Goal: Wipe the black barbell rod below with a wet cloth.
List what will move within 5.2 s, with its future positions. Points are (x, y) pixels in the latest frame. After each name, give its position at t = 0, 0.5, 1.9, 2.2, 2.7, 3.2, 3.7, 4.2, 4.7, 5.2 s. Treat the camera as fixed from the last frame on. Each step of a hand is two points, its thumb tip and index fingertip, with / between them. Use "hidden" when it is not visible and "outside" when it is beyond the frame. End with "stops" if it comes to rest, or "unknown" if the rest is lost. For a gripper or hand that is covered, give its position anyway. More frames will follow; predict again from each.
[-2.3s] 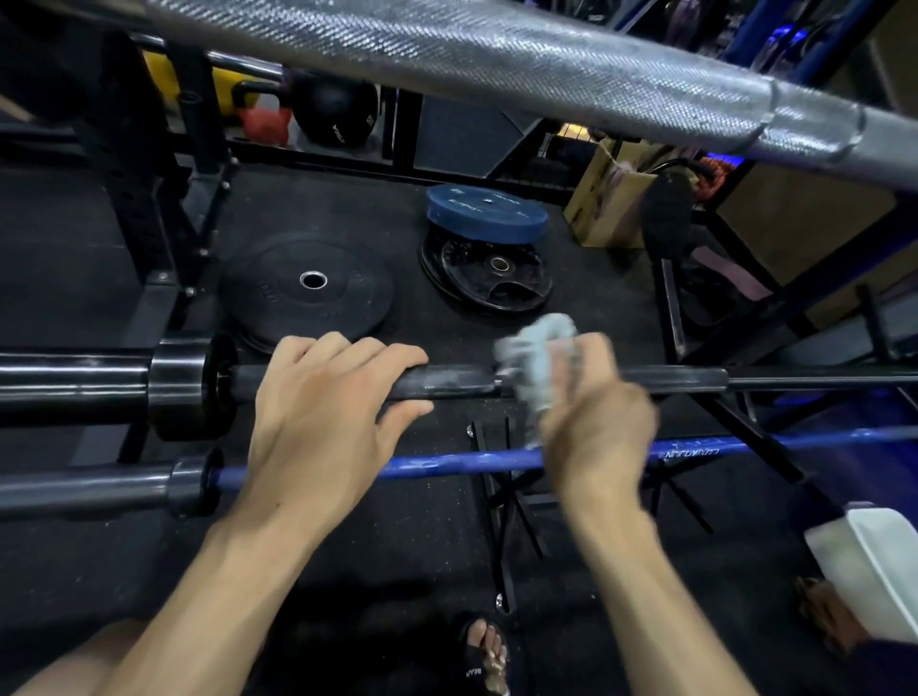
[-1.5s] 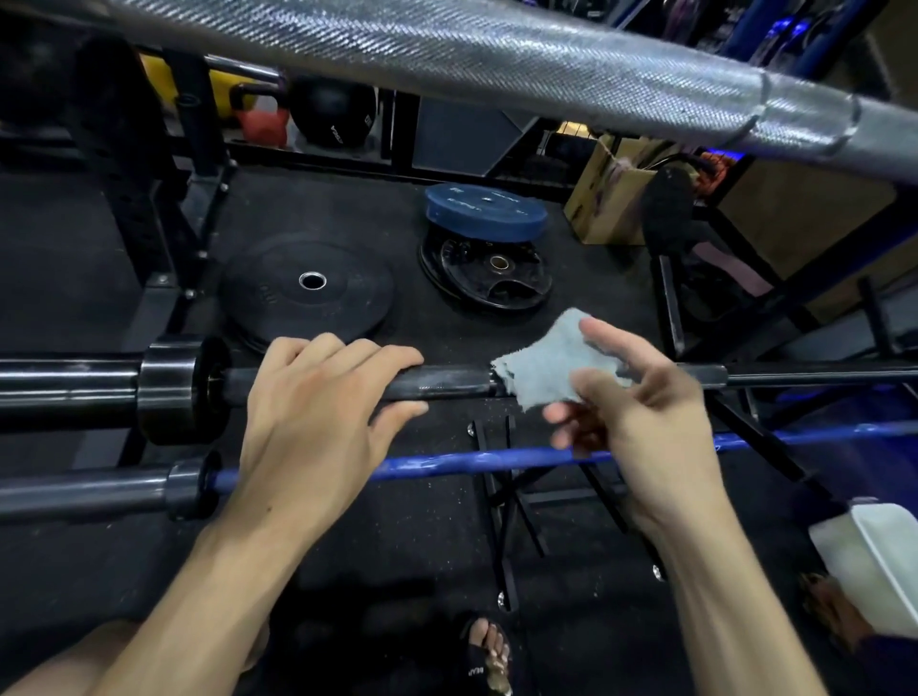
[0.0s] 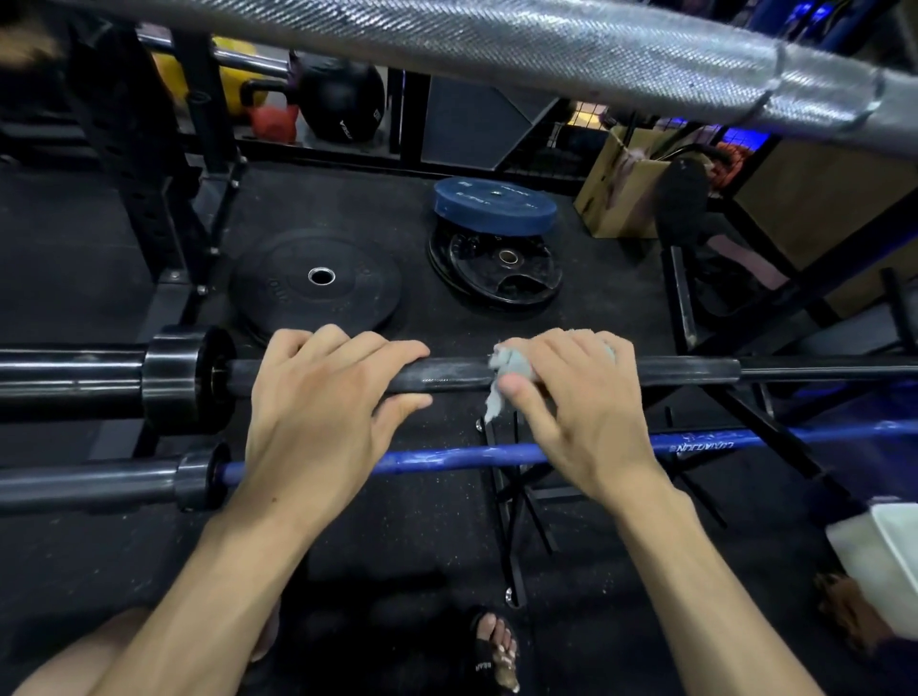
light blue wet cloth: (506, 373) (498, 361) (450, 430) (437, 440) (480, 439) (407, 413) (441, 417) (481, 506) (451, 468) (489, 390)
left hand: (424, 397)/(412, 352) (425, 397)/(414, 354) (423, 392)/(411, 349) (426, 391)/(412, 349) (421, 399)/(409, 348) (380, 393)/(396, 285) (384, 394)/(387, 289) (483, 454)/(477, 413) (472, 368)/(466, 393) (510, 394)/(461, 353)
right hand: (516, 357)/(513, 365) (520, 338)/(508, 373) (516, 358)/(520, 365) (470, 363)/(474, 373) (538, 350)/(541, 369) (424, 357)/(431, 380) (503, 332)/(514, 347) (520, 397)/(481, 398) (501, 436)/(508, 442) (578, 361)/(536, 367)

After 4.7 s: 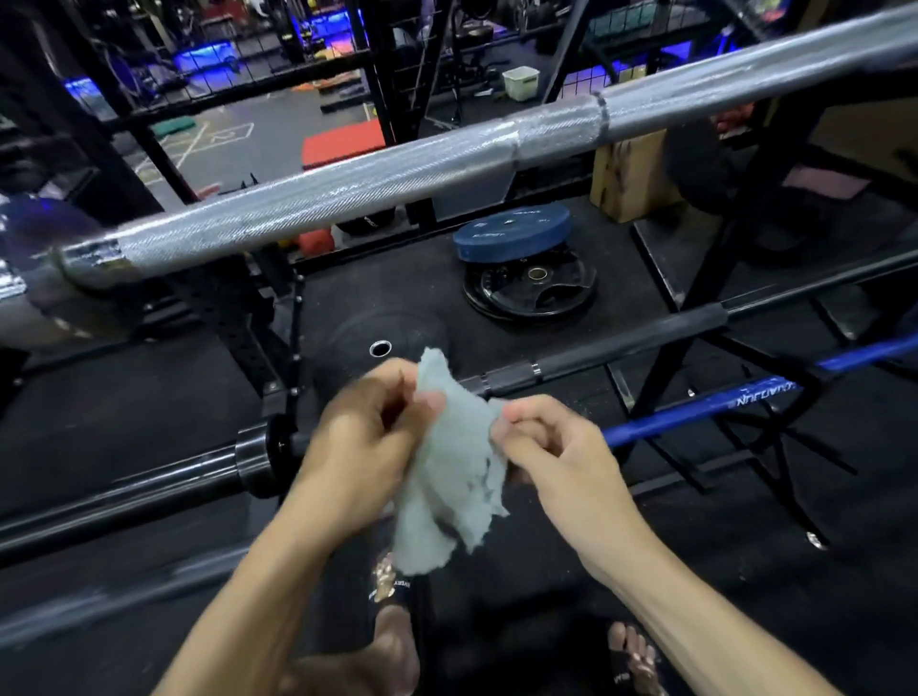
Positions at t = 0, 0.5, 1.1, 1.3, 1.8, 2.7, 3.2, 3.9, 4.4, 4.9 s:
light blue wet cloth: (450, 466) (487, 400) (494, 395) (453, 390) (476, 372) (502, 419) (648, 389) (690, 366) (442, 390) (320, 473)
left hand: (440, 386)/(441, 406) (497, 397)/(461, 377) (460, 376)/(462, 368) (424, 326)/(417, 348) (461, 381)/(457, 384) (512, 329)/(499, 348) (655, 323)/(637, 325) (714, 298)/(665, 298) (415, 415)/(421, 361) (279, 488)/(312, 420)
right hand: (491, 432)/(496, 435) (549, 353)/(519, 369) (548, 352)/(527, 383) (551, 352)/(538, 377) (549, 354)/(531, 373) (586, 346)/(544, 376) (731, 378)/(656, 365) (738, 363)/(681, 363) (621, 366)/(554, 380) (420, 455)/(373, 499)

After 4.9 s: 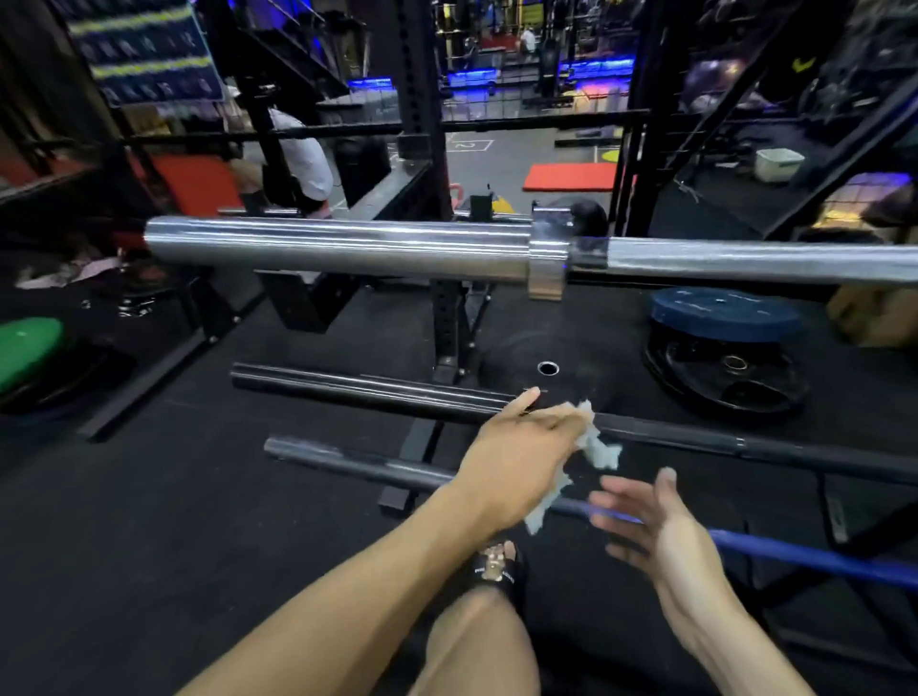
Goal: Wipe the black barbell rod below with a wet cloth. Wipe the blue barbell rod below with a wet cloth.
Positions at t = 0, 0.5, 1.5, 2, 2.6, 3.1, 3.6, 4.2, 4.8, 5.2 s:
light blue wet cloth: (585, 445) (378, 393) (726, 585) outside outside outside outside outside hidden outside
left hand: (556, 441)/(589, 404) (344, 407)/(371, 373) (766, 507)/(764, 551) outside outside outside outside outside unknown
right hand: (665, 471)/(602, 486) (570, 446)/(517, 470) (843, 645)/(800, 617) outside outside outside outside outside unknown

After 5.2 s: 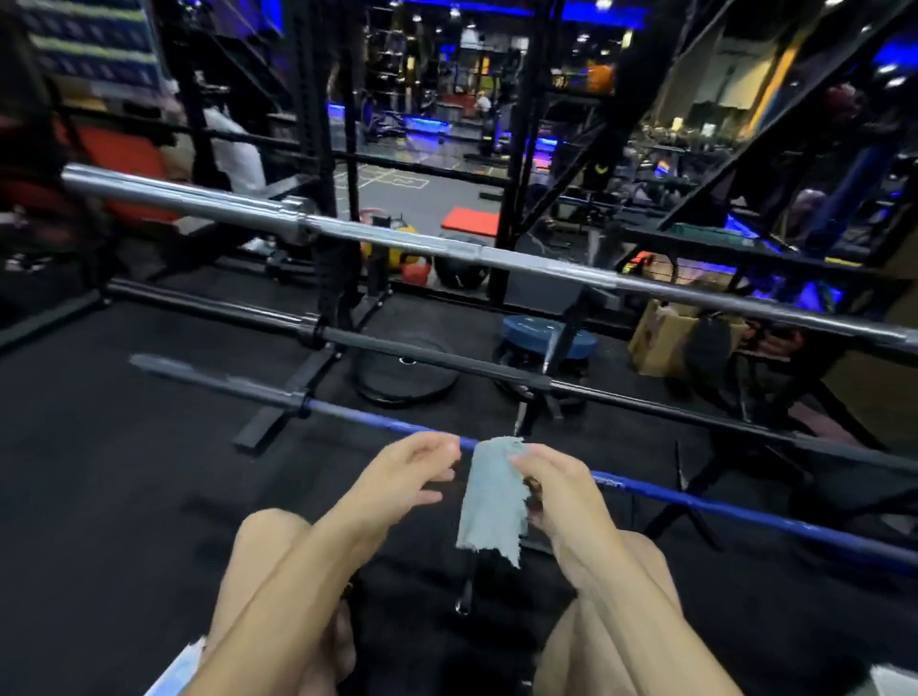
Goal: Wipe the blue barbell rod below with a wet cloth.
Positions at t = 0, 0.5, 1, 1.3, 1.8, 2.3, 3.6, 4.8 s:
light blue wet cloth: (493, 499) (380, 461) (467, 409) (434, 424) (410, 429) (426, 429) (382, 419) (375, 423)
left hand: (449, 442)/(465, 446) (348, 450)/(341, 450) (362, 430)/(366, 423) (361, 426)/(362, 407) (344, 425)/(348, 405) (356, 416)/(361, 405) (354, 413)/(368, 406) (354, 412)/(361, 411)
right hand: (512, 466)/(492, 468) (387, 439)/(379, 445) (464, 395)/(471, 400) (441, 429)/(436, 430) (420, 442)/(417, 424) (425, 437)/(426, 425) (385, 424)/(385, 427) (378, 416)/(388, 424)

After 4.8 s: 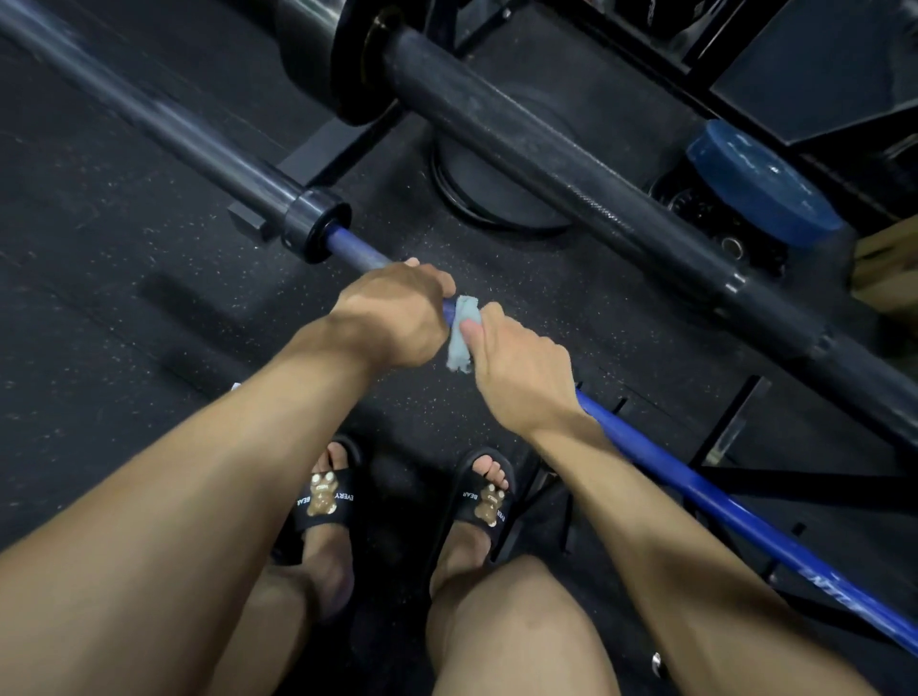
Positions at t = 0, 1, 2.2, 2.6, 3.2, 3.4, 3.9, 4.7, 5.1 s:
light blue wet cloth: (463, 332) (488, 343) (489, 327) (504, 381) (537, 379) (565, 395) (480, 340) (485, 340) (599, 423)
left hand: (426, 303)/(440, 295) (432, 307)/(449, 297) (441, 313)/(447, 310) (407, 292)/(426, 282) (337, 268)/(361, 247) (352, 271)/(372, 260) (416, 289)/(432, 264) (448, 296)/(475, 273) (418, 297)/(439, 276)
right hand: (474, 324)/(486, 339) (497, 348)/(495, 357) (492, 344)/(489, 331) (513, 429)/(519, 352) (540, 397)/(533, 382) (569, 394)/(579, 392) (492, 339)/(489, 363) (492, 346)/(503, 357) (606, 448)/(609, 417)

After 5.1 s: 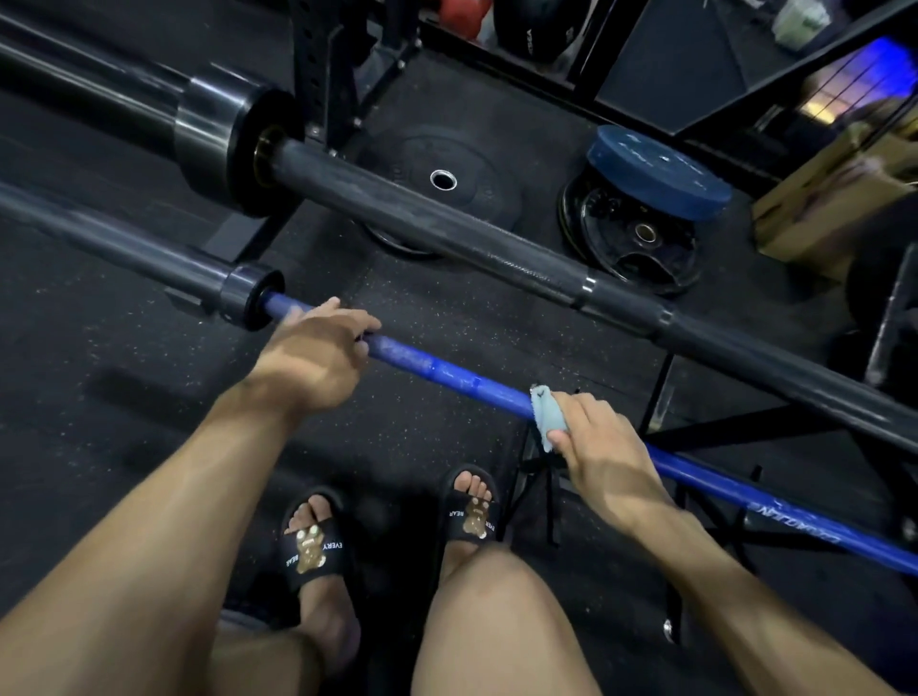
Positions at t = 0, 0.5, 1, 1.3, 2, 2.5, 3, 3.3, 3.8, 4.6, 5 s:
light blue wet cloth: (546, 415) (514, 397) (423, 373) (566, 419) (532, 405) (379, 345) (344, 331) (324, 320) (359, 408) hidden (8, 423)
left hand: (355, 339)/(372, 315) (380, 352)/(389, 321) (382, 339)/(388, 313) (380, 340)/(386, 313) (377, 344)/(387, 318) (332, 337)/(366, 293) (190, 331)/(228, 330) (266, 364)/(288, 366) (265, 384)/(295, 390) unknown
right hand: (556, 436)/(554, 407) (503, 418)/(508, 390) (415, 352)/(415, 380) (566, 432)/(571, 418) (542, 421)/(546, 381) (379, 372)/(409, 319) (339, 351)/(366, 298) (334, 342)/(339, 295) (394, 359)/(351, 378) unknown

